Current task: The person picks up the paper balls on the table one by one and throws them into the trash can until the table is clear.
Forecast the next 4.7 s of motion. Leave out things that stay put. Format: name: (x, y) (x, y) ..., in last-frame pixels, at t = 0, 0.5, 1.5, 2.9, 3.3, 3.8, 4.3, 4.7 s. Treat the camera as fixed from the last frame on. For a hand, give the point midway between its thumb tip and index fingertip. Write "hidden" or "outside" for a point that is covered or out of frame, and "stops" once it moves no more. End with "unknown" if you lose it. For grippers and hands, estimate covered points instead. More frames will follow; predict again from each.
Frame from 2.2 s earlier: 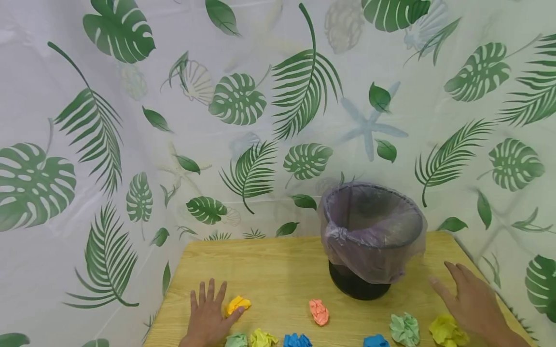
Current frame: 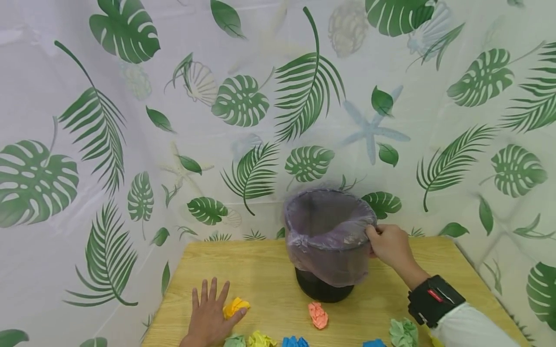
black trash can with purple liner: (329, 245) (313, 245) stops
orange-yellow paper ball: (235, 307) (235, 307) (235, 307) (242, 305) (244, 308) (248, 277) (261, 236) (288, 220)
right hand: (369, 229) (354, 226) (375, 238) (396, 288) stops

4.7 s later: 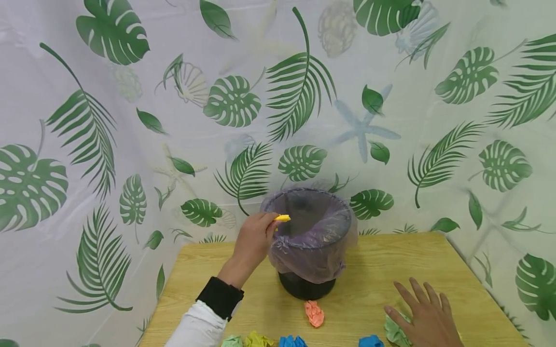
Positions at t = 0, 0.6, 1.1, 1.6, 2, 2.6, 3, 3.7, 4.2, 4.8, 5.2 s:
orange-yellow paper ball: (282, 219) (305, 218) hidden hidden hidden hidden hidden hidden hidden hidden hidden
pale green paper ball: (396, 329) (396, 329) (396, 329) (396, 329) (396, 329) (396, 329) (396, 329) (396, 329) (394, 327) (396, 328) (390, 290)
left hand: (289, 217) (310, 212) (314, 211) (304, 209) (285, 217) (267, 242) (261, 257) unknown
right hand: (389, 284) (389, 284) (391, 284) (389, 283) (389, 283) (393, 282) (394, 280) (385, 305) (387, 316) (392, 313) (386, 280)

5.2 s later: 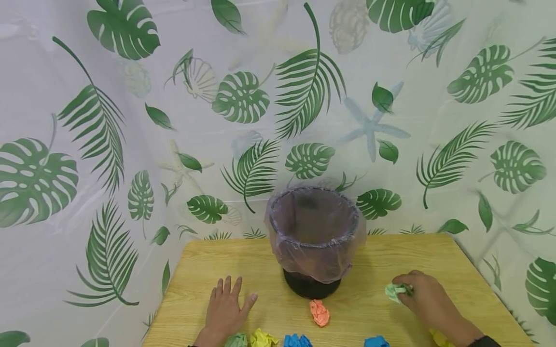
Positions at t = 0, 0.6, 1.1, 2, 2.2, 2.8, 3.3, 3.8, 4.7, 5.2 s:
pale green paper ball: (397, 291) (376, 226) (346, 210) (321, 223) (320, 241) hidden hidden hidden hidden hidden
right hand: (393, 281) (376, 221) (351, 205) (324, 215) (323, 215) (335, 214) (368, 217) (402, 253) (427, 318) unknown

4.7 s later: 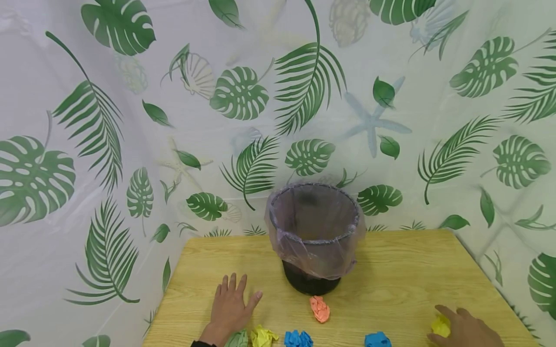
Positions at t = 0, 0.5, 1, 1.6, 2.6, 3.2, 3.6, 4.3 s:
yellow paper ball: (442, 326) hidden hidden (417, 257) (345, 206) (324, 219) hidden hidden

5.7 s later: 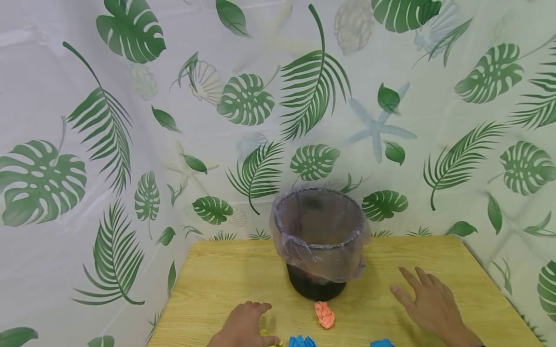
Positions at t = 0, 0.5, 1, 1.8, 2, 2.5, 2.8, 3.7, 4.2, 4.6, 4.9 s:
yellow paper ball: (268, 337) (272, 339) (269, 339) (275, 279) (276, 262) (290, 231) (299, 223) (313, 237) (319, 245) stops
left hand: (284, 310) (286, 322) (285, 329) (290, 273) (291, 257) (302, 229) (310, 218) (327, 217) (313, 216) (290, 226) (279, 238)

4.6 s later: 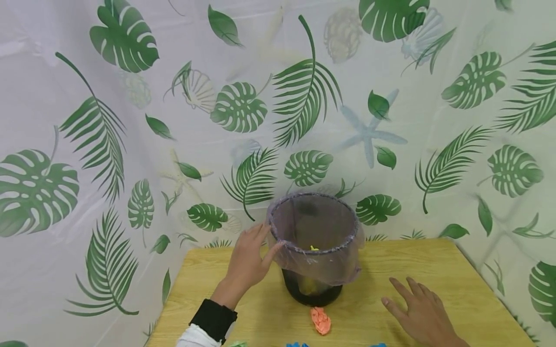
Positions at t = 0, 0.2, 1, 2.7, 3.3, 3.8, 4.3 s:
blue paper ball: (378, 345) (378, 345) (378, 345) (382, 338) (387, 280) (372, 237) (340, 222)
left hand: (284, 231) (274, 243) (259, 277) unknown
right hand: (386, 279) (386, 280) (383, 286) (375, 330) (377, 272) (363, 231) (336, 218)

